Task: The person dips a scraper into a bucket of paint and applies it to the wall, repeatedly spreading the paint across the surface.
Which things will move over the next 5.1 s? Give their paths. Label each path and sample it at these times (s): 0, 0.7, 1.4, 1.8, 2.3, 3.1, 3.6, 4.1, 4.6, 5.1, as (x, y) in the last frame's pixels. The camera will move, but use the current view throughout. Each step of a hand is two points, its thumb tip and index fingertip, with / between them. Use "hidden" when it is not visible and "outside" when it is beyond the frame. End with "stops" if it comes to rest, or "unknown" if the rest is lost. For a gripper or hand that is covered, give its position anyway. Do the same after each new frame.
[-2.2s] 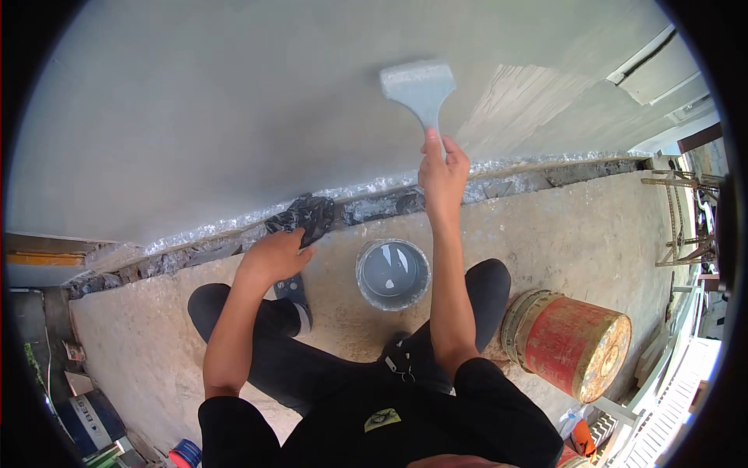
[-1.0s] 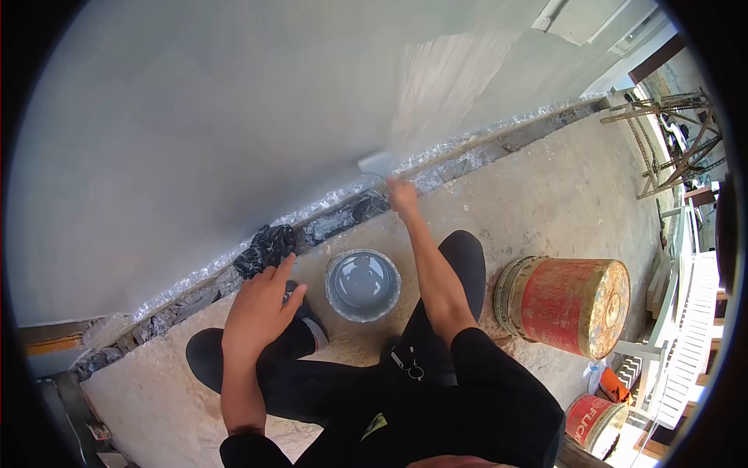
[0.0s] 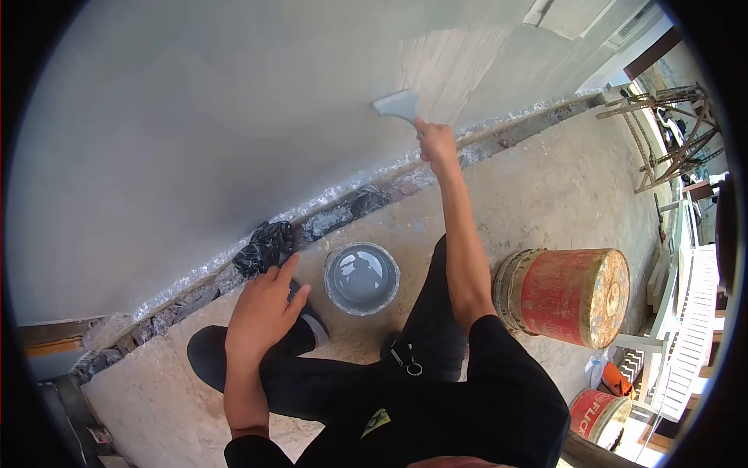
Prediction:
wide grey paint brush (scraper): (400, 106) (380, 182) (353, 283) (357, 279) (409, 131) (429, 61) (415, 110) (435, 104) (460, 37) (430, 59)
left hand: (306, 290)/(292, 258) (296, 274)/(281, 249) (281, 268)/(267, 251) (249, 258)/(235, 242) (263, 254)/(253, 237) (286, 264)/(277, 241) (278, 266)/(267, 241) (280, 271)/(271, 249) (292, 272)/(281, 247) (288, 271)/(277, 249)
right hand: (417, 117)/(421, 135) (401, 191)/(414, 207) (360, 273)/(362, 269) (371, 274)/(382, 268) (428, 149)/(430, 171) (447, 80)/(449, 105) (426, 120)/(431, 137) (447, 119)/(448, 136) (471, 68)/(469, 90) (448, 77)/(453, 103)

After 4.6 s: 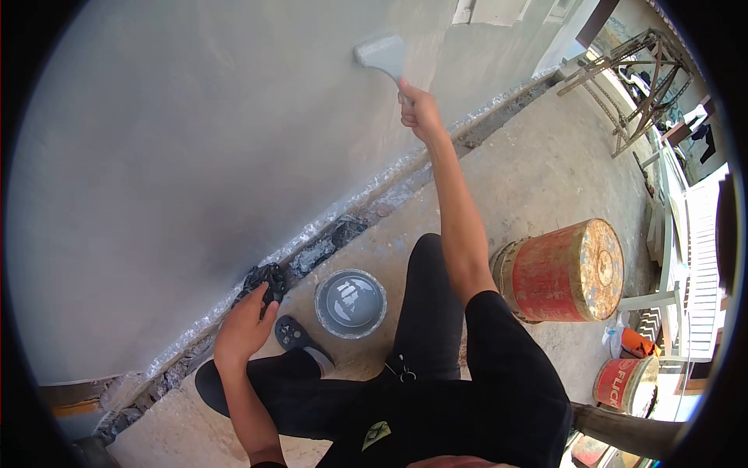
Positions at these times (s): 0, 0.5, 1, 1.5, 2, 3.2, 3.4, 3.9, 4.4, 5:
wide grey paint brush (scraper): (386, 58) (360, 88) (330, 165) (318, 151) (334, 300) (346, 279) (345, 239) (399, 126) (401, 118) (423, 71)
left hand: (275, 306)/(262, 285) (271, 305)/(260, 288) (271, 298)/(260, 281) (275, 298)/(264, 282) (274, 304)/(265, 296) (258, 304)/(249, 295) (260, 313)/(250, 299) (311, 283)/(308, 274) (298, 253)/(296, 250) (298, 262)/(293, 258)
right hand: (402, 85)/(405, 106) (380, 100)/(390, 123) (344, 176)/(347, 192) (333, 172)/(340, 192) (347, 290)/(360, 279) (368, 275)/(391, 281) (374, 242)/(385, 258) (416, 137)/(420, 154) (415, 126)/(419, 141) (435, 88)/(437, 104)

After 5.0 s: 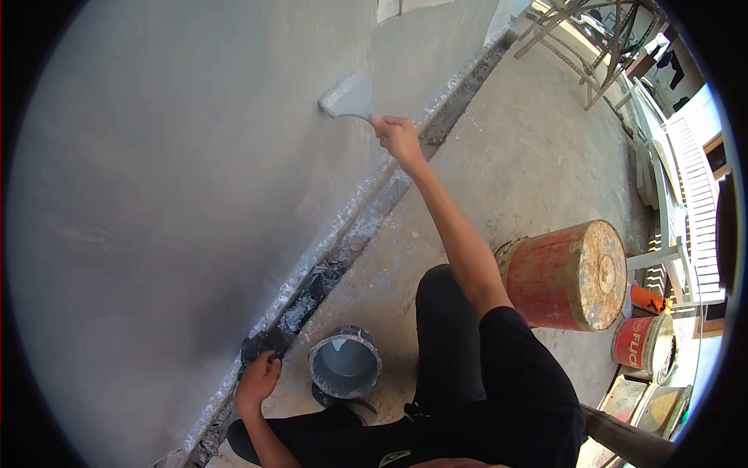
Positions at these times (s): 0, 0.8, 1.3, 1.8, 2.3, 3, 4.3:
wide grey paint brush (scraper): (352, 101) (366, 137) (377, 63) (379, 81) (381, 135) (378, 166) (338, 372)
left hand: (278, 363)/(273, 354) (265, 426)/(260, 416) (273, 420)/(263, 405) (270, 406)/(259, 391) (260, 395)/(251, 381) (266, 399)/(255, 385) (263, 381)/(257, 377)
right hand: (373, 120)/(380, 140) (381, 147)/(387, 156) (396, 83)/(396, 106) (403, 89)/(411, 104) (395, 140)/(404, 150) (385, 165)/(392, 177) (344, 368)/(350, 359)

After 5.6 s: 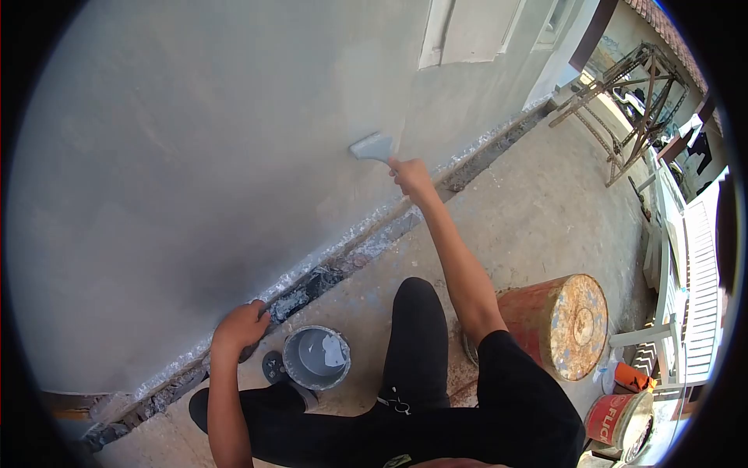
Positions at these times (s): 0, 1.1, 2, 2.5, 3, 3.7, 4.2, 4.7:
wide grey paint brush (scraper): (375, 150) (350, 50) (399, 114) (424, 21) (420, 60) (430, 44) (413, 110) (389, 63)
left hand: (267, 314)/(260, 304) (261, 321)/(256, 314) (256, 317)/(249, 308) (265, 325)/(259, 314) (257, 327)/(252, 316) (260, 328)/(254, 316) (256, 324)/(250, 312) (263, 330)/(256, 319)
right hand: (389, 157)/(392, 174) (374, 73)/(371, 93) (417, 123)/(419, 138) (444, 36)/(439, 52) (445, 63)/(448, 76) (457, 51)/(459, 64) (430, 114)/(434, 123) (408, 84)/(408, 105)

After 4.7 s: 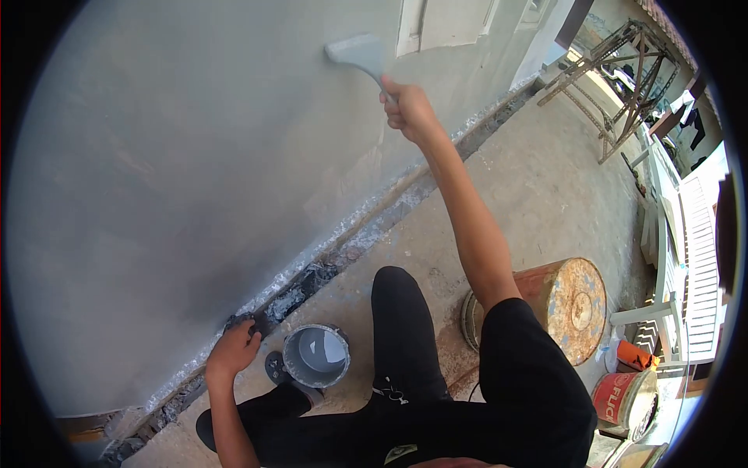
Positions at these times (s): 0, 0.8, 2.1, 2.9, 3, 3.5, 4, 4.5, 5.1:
wide grey paint brush (scraper): (361, 55) (328, 149) (309, 329) (306, 344) (306, 346) (304, 354) (334, 238) (334, 231) (323, 226)
left hand: (259, 336)/(252, 325) (267, 335)/(261, 328) (246, 321)/(243, 323) (241, 335)/(245, 335) (241, 334)/(245, 335) (242, 324)/(239, 324) (259, 331)/(252, 317) (281, 331)/(275, 315) (289, 323)/(283, 308)
right hand: (383, 76)/(385, 97) (346, 164)/(350, 185) (328, 330)/(347, 336) (318, 355)/(325, 349) (317, 355)/(324, 349) (318, 351)/(337, 353) (345, 244)/(348, 251) (340, 236)/(347, 241) (333, 239)/(334, 244)

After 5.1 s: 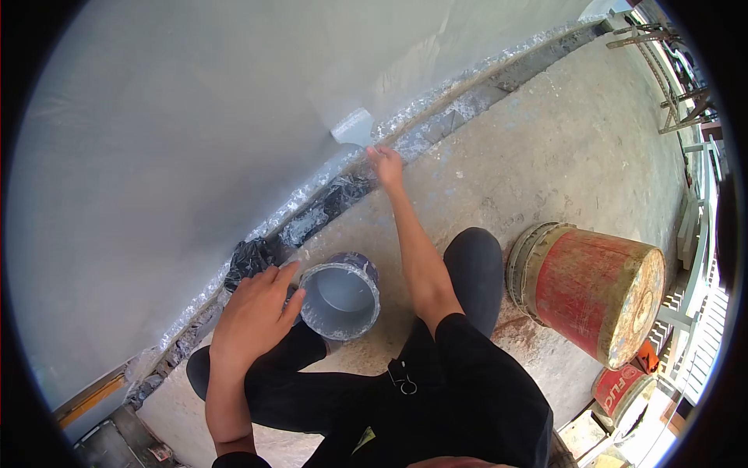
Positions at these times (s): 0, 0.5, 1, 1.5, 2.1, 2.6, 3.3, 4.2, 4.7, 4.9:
wide grey paint brush (scraper): (355, 131) (355, 139) (383, 134) (392, 87) (402, 120) (404, 87) (416, 105) (416, 116) (397, 106) (426, 61)
left hand: (301, 295)/(293, 267) (302, 299)/(294, 267) (312, 298)/(303, 268) (319, 301)/(311, 269) (315, 303)/(306, 275) (330, 303)/(324, 273) (313, 307)/(305, 281) (312, 309)/(305, 285) (321, 306)/(313, 276) (322, 314)/(316, 280)
right hand: (368, 149)/(370, 155) (368, 152)/(377, 153) (392, 147)/(400, 149) (409, 107)/(410, 117) (415, 132)/(422, 138) (423, 98)/(429, 112) (424, 113)/(434, 119) (427, 127)/(435, 132) (408, 117)/(416, 122) (443, 83)/(438, 98)

